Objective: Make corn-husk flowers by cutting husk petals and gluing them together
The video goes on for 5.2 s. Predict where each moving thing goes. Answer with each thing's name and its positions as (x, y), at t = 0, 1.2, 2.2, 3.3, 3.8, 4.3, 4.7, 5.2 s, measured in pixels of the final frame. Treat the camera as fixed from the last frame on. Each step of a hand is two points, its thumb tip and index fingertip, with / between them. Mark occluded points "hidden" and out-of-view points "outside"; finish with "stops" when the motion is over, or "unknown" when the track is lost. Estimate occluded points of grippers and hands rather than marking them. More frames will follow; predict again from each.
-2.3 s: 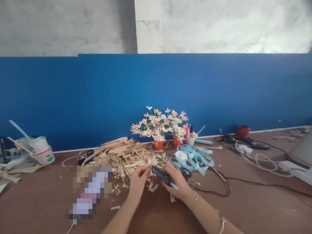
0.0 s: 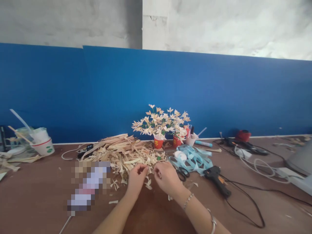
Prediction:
right hand: (157, 172)/(155, 174) (156, 168)/(155, 169) (159, 165)/(158, 166) (157, 166)/(156, 167) (156, 168)/(156, 173) stops

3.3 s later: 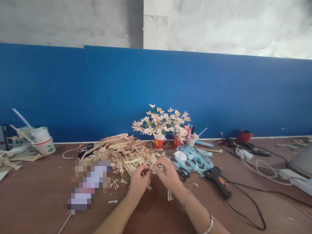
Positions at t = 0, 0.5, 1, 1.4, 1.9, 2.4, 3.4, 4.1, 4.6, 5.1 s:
black hot glue gun: (215, 176) (215, 176) (215, 176) (215, 176) (215, 176) (215, 176) (215, 176) (219, 170) (165, 170) (160, 174)
right hand: (157, 166)/(156, 167) (156, 168)/(156, 173) (156, 168)/(156, 173) (156, 168)/(157, 173) (155, 167)/(156, 173) (156, 167)/(156, 173) (174, 159)/(174, 162) (220, 176)/(224, 175) (166, 173)/(164, 173) (163, 179)/(161, 179)

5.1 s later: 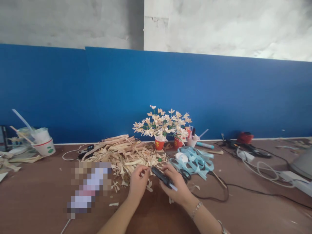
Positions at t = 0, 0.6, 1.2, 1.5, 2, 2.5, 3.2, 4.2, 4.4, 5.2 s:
black hot glue gun: (162, 176) (162, 176) (162, 176) (180, 169) (218, 179) (219, 181) stops
right hand: (164, 182)/(162, 181) (165, 182)/(163, 182) (165, 181)/(164, 179) (183, 181)/(183, 172) (218, 184)/(220, 182) (153, 183)/(151, 181) (153, 179)/(149, 178) (158, 169)/(155, 170) stops

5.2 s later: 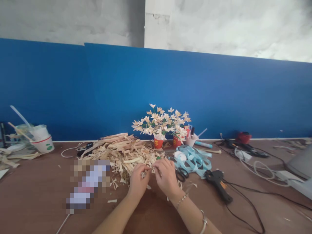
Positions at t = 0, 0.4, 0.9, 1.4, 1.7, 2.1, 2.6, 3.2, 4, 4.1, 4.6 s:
right hand: (156, 167)/(153, 168) (156, 167)/(152, 166) (158, 164)/(157, 164) (158, 165)/(156, 167) (156, 168)/(155, 169) (159, 169)/(156, 166) (155, 173)/(151, 173) (155, 173)/(151, 173) (157, 167)/(156, 169) stops

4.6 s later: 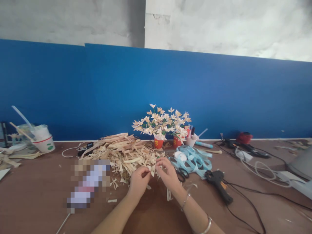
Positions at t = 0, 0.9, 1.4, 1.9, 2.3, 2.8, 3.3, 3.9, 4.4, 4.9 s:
black hot glue gun: (217, 179) (217, 179) (217, 179) (217, 179) (217, 179) (225, 171) (162, 169) (159, 175) stops
left hand: (151, 172)/(152, 175) (150, 171)/(151, 173) (151, 171)/(152, 172) (151, 170)/(151, 171) (151, 169)/(150, 171) (151, 168)/(150, 170) (151, 167)/(149, 168) (150, 166)/(148, 169) stops
right hand: (157, 166)/(157, 169) (155, 170)/(155, 174) (156, 169)/(155, 173) (165, 160)/(164, 162) (218, 184)/(218, 183) (221, 173)/(227, 175) (165, 174)/(164, 174) (163, 180)/(161, 179) stops

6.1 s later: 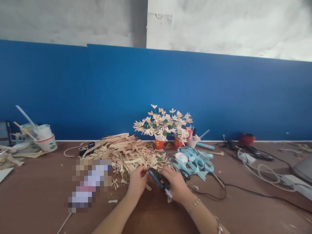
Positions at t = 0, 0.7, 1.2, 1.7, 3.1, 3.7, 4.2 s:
black hot glue gun: (159, 179) (208, 170) (212, 176) (216, 182) stops
left hand: (151, 171)/(150, 174) (148, 167)/(147, 167) (146, 165)/(144, 165) (147, 166)/(145, 165) (152, 171)/(150, 172) stops
right hand: (163, 182)/(160, 179) (207, 178)/(210, 175) (196, 177)/(193, 178) (151, 181)/(148, 180) (155, 169)/(153, 171) (155, 169)/(153, 172) (158, 170)/(153, 164)

